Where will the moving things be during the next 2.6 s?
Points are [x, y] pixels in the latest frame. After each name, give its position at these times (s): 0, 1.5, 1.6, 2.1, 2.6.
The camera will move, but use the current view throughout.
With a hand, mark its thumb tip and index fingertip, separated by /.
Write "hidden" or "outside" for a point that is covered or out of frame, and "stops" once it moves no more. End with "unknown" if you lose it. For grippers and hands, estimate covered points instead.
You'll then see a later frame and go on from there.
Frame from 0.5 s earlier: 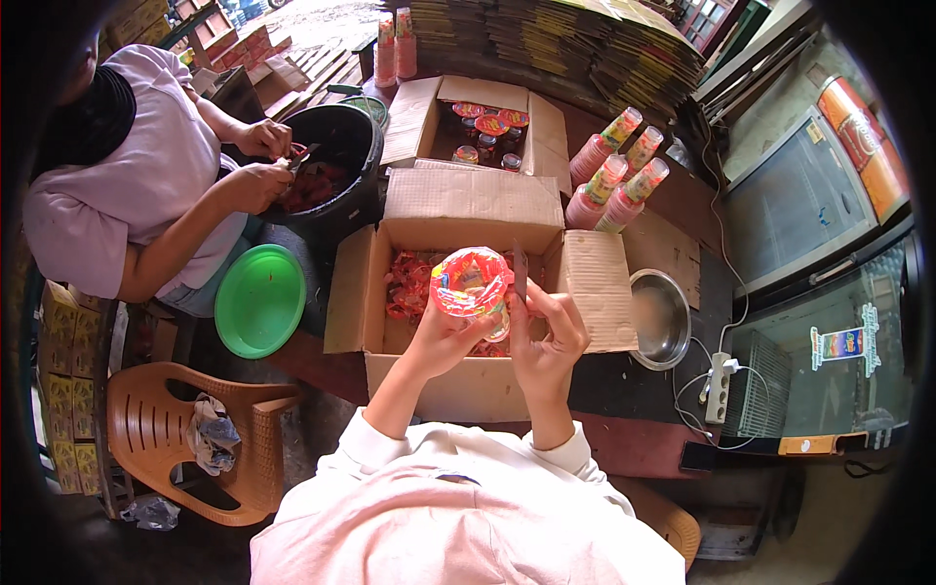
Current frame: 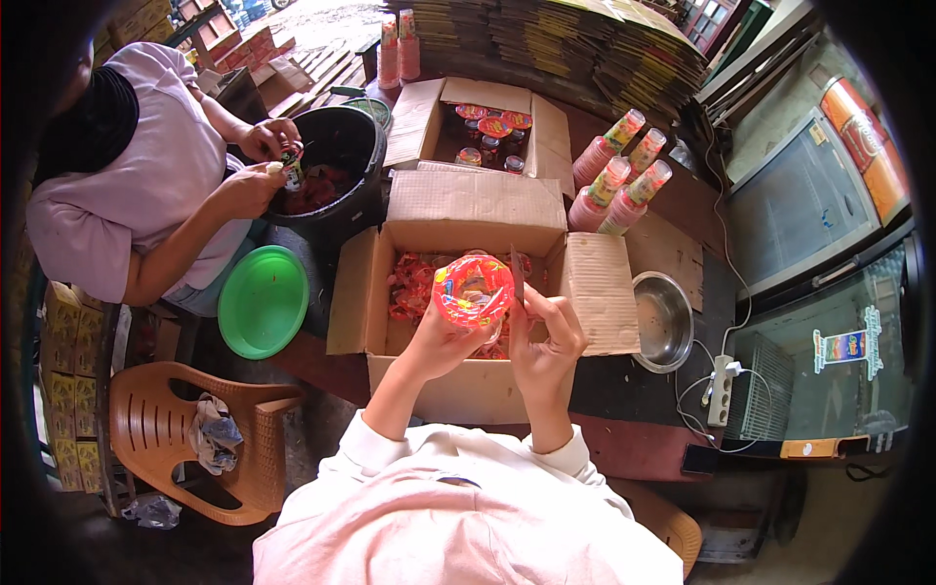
left hand: [494, 325]/[497, 293] [500, 328]/[489, 277] [499, 332]/[488, 278] [491, 327]/[483, 278] [487, 329]/[479, 273]

